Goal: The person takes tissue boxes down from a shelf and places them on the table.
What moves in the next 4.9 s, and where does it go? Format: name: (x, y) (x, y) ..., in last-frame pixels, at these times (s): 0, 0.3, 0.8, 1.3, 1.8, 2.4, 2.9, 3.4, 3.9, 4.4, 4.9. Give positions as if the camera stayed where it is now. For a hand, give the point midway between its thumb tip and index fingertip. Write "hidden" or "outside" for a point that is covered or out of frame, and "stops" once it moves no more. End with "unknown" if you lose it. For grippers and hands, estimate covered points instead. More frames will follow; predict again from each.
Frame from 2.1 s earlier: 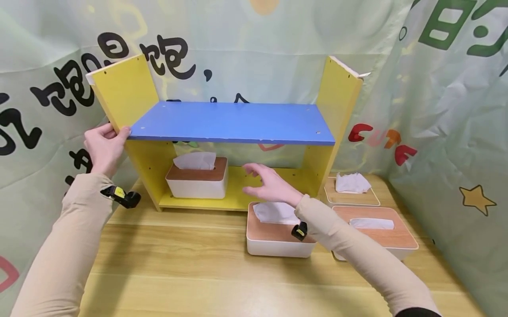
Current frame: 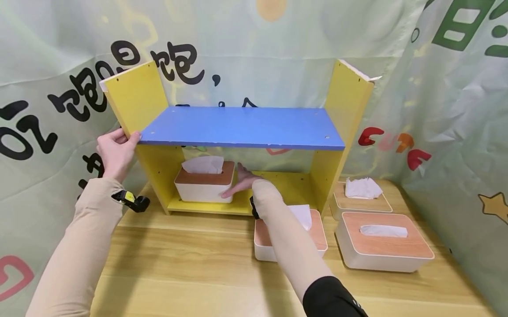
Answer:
right hand: (234, 178) (232, 177) (231, 177) (231, 175) (230, 177) (230, 176) (227, 173) (221, 168) (221, 164) (221, 163) (224, 161)

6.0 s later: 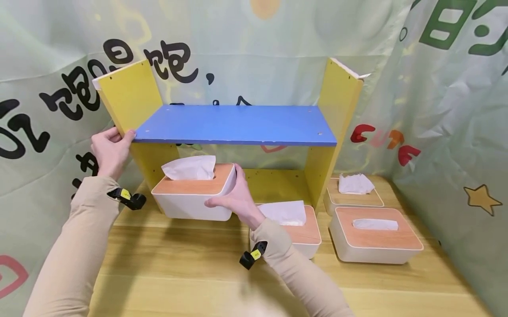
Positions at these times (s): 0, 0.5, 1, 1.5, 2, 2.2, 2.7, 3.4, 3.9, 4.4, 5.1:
white tissue box with wooden lid: (194, 192) (191, 209) (190, 221) (190, 227) (191, 228) (191, 228) (192, 227) stops
right hand: (225, 182) (221, 200) (219, 215) (217, 222) (217, 223) (218, 223) (220, 223) (225, 223) stops

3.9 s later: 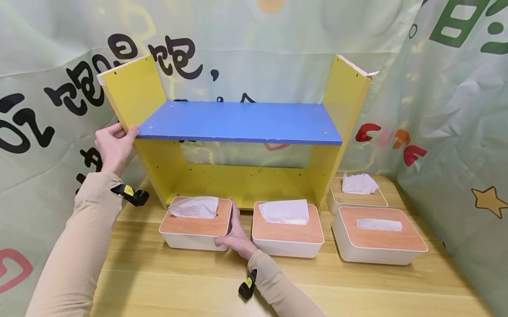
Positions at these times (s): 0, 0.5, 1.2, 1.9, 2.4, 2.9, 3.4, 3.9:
right hand: (228, 221) (228, 220) (228, 220) (229, 221) (228, 221) (226, 216) (229, 210) (237, 203)

